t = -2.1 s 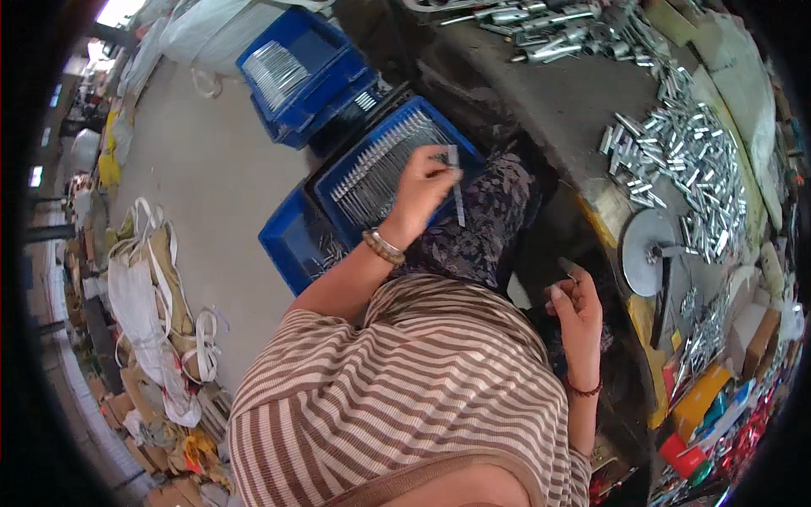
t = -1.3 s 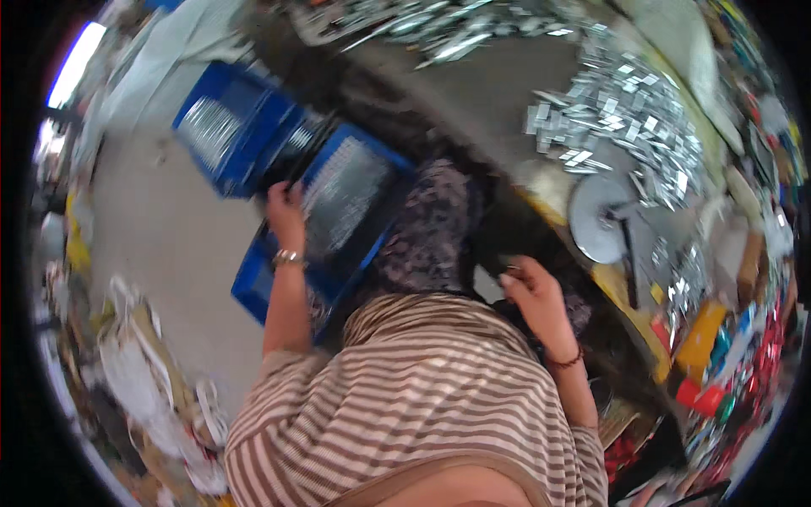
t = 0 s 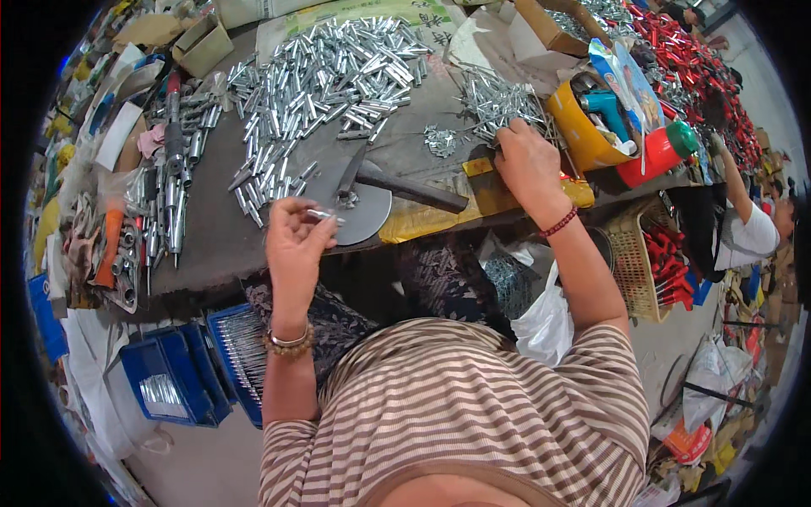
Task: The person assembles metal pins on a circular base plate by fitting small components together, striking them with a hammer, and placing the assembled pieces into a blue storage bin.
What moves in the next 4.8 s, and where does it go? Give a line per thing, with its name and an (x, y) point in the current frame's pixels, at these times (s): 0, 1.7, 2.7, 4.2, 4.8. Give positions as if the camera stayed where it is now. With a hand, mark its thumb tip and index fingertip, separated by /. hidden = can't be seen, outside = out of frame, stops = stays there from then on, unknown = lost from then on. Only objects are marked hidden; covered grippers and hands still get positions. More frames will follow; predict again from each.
dark-handled hammer: (398, 186) (398, 186) (398, 186) (383, 211) (378, 191)
short silver metal socket: (324, 217) (341, 227) hidden (345, 222) (347, 227)
left hand: (327, 217)/(309, 202) (335, 235)/(331, 227) (334, 231)/(329, 230) (335, 232)/(333, 223) (336, 237)/(334, 225)
right hand: (505, 154)/(505, 146) (424, 177)/(423, 170) (352, 217)/(343, 208) (407, 228)/(390, 219) (391, 232)/(388, 221)

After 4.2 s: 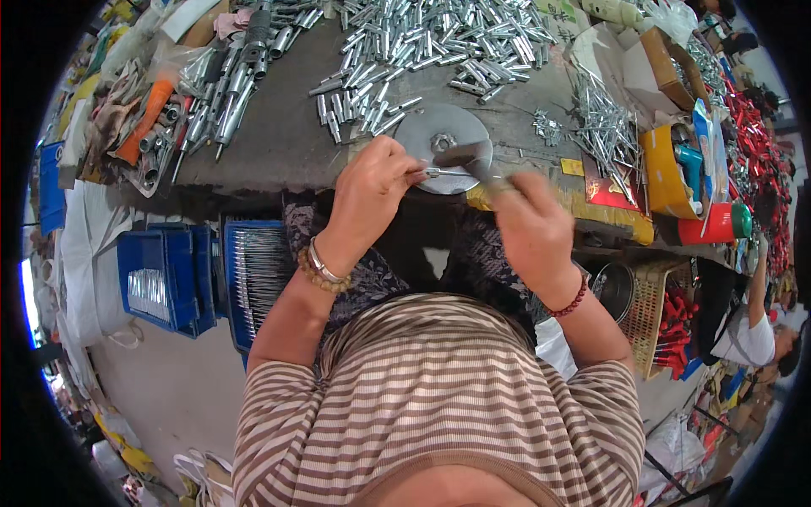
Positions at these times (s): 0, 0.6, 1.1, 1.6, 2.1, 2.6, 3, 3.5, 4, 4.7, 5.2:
dark-handled hammer: (484, 172) (479, 149) stops
short silver metal socket: (428, 170) (429, 176) (416, 180) (270, 246) (252, 308) hidden hidden hidden hidden hidden hidden
thin metal pin: (454, 174) (454, 185) (432, 220) (304, 271) hidden hidden hidden hidden hidden hidden hidden
thin metal pin: hidden hidden hidden hidden hidden hidden hidden hidden (499, 157) (448, 176) (446, 175)
left hand: (414, 176)/(416, 166) (414, 182)/(416, 169) (413, 196)/(400, 162) (283, 255)/(267, 246) (258, 306)/(248, 311) (257, 203)/(253, 201) (386, 127)/(380, 120) (410, 168)/(406, 156) (417, 175)/(410, 165) stops
right hand: (500, 198)/(490, 184) (474, 197)/(477, 184) (435, 246)/(438, 230) (419, 256)/(407, 224) (413, 256)/(402, 230) (404, 264)/(396, 240) (454, 255)/(451, 232) (590, 159)/(591, 156) (507, 164)/(513, 149) (472, 182)/(474, 183) (462, 179)/(460, 177)

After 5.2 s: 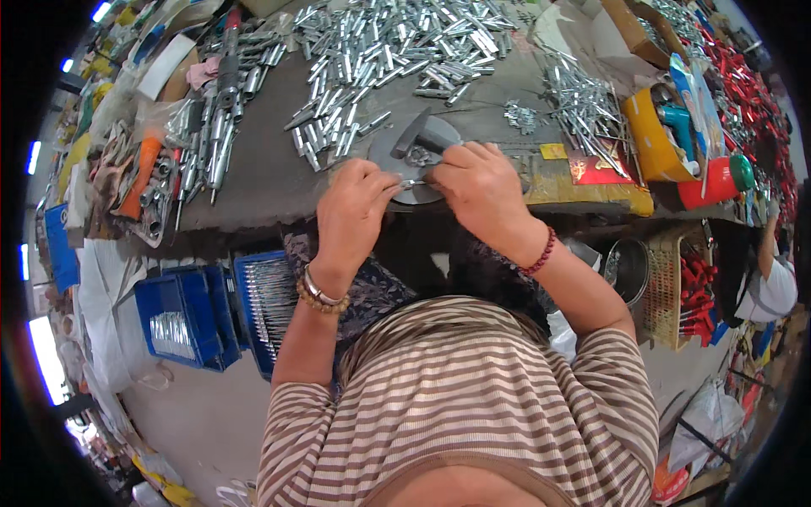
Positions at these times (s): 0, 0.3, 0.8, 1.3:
right hand: (440, 186)/(438, 184) (498, 157)/(500, 146) (493, 157)/(500, 147) (419, 174)/(423, 167)

